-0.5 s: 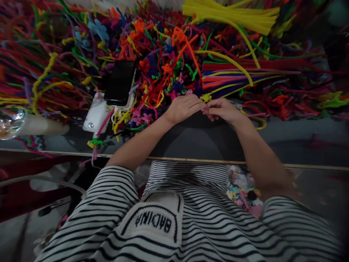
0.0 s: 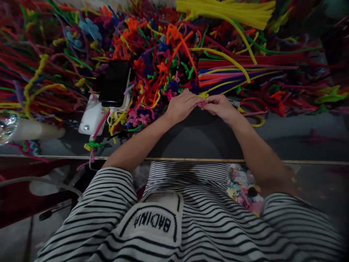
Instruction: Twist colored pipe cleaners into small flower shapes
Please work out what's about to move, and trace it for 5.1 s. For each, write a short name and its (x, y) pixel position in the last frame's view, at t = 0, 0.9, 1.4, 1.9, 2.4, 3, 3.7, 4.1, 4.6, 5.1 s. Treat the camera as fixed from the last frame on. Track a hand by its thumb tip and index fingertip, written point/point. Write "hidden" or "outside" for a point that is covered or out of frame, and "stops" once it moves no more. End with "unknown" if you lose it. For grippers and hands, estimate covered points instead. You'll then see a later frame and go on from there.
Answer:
pink pipe cleaner flower: (202, 105) (200, 109) (203, 103) (202, 106) (202, 103) (205, 97) (202, 97) (201, 99) stops
left hand: (199, 103)/(202, 101) (200, 105)/(193, 112) (199, 104)/(203, 100) (201, 106)/(200, 107) (204, 99)/(198, 106) (206, 98)/(207, 98) (205, 94)/(204, 97) (203, 96)/(203, 99) (205, 96)/(204, 99) (203, 90)/(200, 101)
right hand: (200, 107)/(202, 109) (201, 112)/(205, 113) (201, 105)/(203, 106) (201, 108)/(202, 110) (200, 107)/(203, 110) (201, 101)/(207, 105) (197, 99)/(202, 107) (199, 104)/(210, 111) (195, 102)/(197, 111) (199, 102)/(200, 110)

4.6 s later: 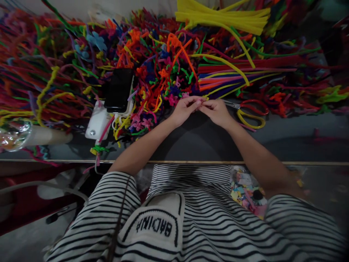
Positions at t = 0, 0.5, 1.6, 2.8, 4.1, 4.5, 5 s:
left hand: (205, 99)/(204, 103) (203, 94)/(200, 104) (206, 107)/(202, 110) (204, 102)/(200, 112) (196, 104)/(199, 101) (195, 102)/(198, 99) (196, 106)/(200, 103)
right hand: (195, 106)/(198, 114) (199, 105)/(200, 113) (210, 93)/(207, 94) (203, 104)/(197, 106) (201, 107)/(200, 108) (197, 104)/(198, 108) (199, 108)/(199, 111)

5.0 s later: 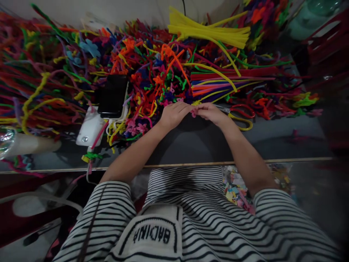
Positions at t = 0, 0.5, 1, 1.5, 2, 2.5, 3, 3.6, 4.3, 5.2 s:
left hand: (190, 110)/(194, 107) (187, 107)/(191, 103) (187, 114)/(194, 112) (191, 110)/(188, 113) (196, 107)/(193, 103) (192, 107)/(190, 106) (194, 103)/(191, 109) (192, 107)/(194, 107) (190, 107)/(192, 109) (196, 110)/(197, 107)
right hand: (193, 112)/(193, 115) (191, 106)/(191, 112) (191, 118)/(194, 119) (193, 111)/(192, 112) (196, 106)/(196, 109) (192, 109)/(193, 112) (191, 108)/(192, 112) (193, 108)/(194, 114) (196, 109)/(190, 108) (194, 105)/(196, 112)

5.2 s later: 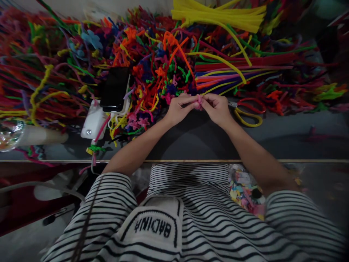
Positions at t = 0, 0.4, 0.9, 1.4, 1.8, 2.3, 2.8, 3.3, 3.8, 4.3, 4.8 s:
pink pipe cleaner flower: (200, 102) (198, 99) (204, 95) (201, 110) (199, 109) (197, 102) (196, 99) (197, 104) (197, 112) (194, 109) (196, 103)
left hand: (199, 104)/(201, 101) (199, 104)/(202, 100) (195, 99)/(198, 91) (194, 108)/(200, 104) (192, 106)/(196, 102) (199, 103)/(198, 101) (197, 97)/(196, 101) (193, 99)/(197, 95) (191, 109)/(196, 110) (193, 108)/(191, 111) (193, 100)/(191, 108)
right hand: (197, 99)/(199, 107) (197, 103)/(198, 107) (201, 93)/(203, 101) (198, 110)/(201, 112) (197, 104)/(201, 111) (195, 99)/(198, 105) (194, 100)/(194, 104) (193, 104)/(196, 108) (194, 115)/(196, 115) (193, 110)/(194, 112) (198, 104)/(194, 102)

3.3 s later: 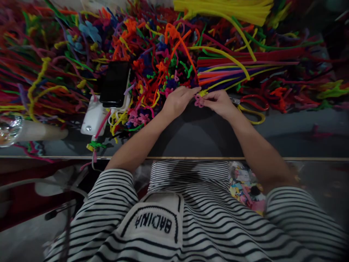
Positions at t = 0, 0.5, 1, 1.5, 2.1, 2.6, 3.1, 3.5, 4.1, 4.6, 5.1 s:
pink pipe cleaner flower: (199, 100) (199, 108) (196, 106) (197, 99) (201, 99) (199, 99) (198, 100) (198, 99) (196, 96) (196, 98) (202, 106)
left hand: (195, 95)/(199, 91) (193, 105)/(198, 106) (195, 105)/(193, 107) (195, 96)/(193, 104) (197, 99)/(197, 99) (199, 97)/(195, 104) (202, 93)/(195, 103) (198, 91)/(196, 100) (197, 94)/(195, 95) (200, 94)/(197, 96) (205, 109)/(202, 106)
right hand: (195, 100)/(198, 104) (196, 111)/(197, 112) (194, 106)/(196, 108) (200, 100)/(196, 98) (202, 98)/(197, 99) (201, 100)/(198, 102) (197, 99)/(199, 103) (197, 98)/(197, 103) (199, 97)/(196, 99) (202, 94)/(201, 96) (203, 94)/(199, 94)

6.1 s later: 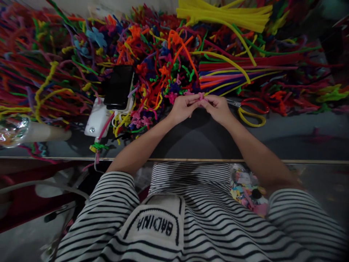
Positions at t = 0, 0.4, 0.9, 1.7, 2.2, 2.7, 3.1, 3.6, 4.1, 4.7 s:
pink pipe cleaner flower: (201, 98) (207, 96) (211, 91) (201, 108) (202, 109) (201, 107) (200, 104) (204, 97) (202, 102) (200, 101)
left hand: (204, 101)/(205, 97) (205, 109)/(208, 98) (204, 106)/(209, 98) (194, 104)/(200, 100) (195, 107)/(200, 101) (195, 106)/(198, 105) (200, 102)/(196, 107) (201, 99)/(201, 99) (198, 101)/(198, 99) (203, 95)/(198, 103)
right hand: (199, 101)/(201, 107) (203, 98)/(209, 107) (208, 90)/(208, 99) (197, 105)/(201, 111) (198, 107)/(200, 111) (197, 104)/(201, 110) (200, 103)/(198, 105) (205, 94)/(202, 100) (198, 97)/(203, 107) (198, 99)/(198, 104)

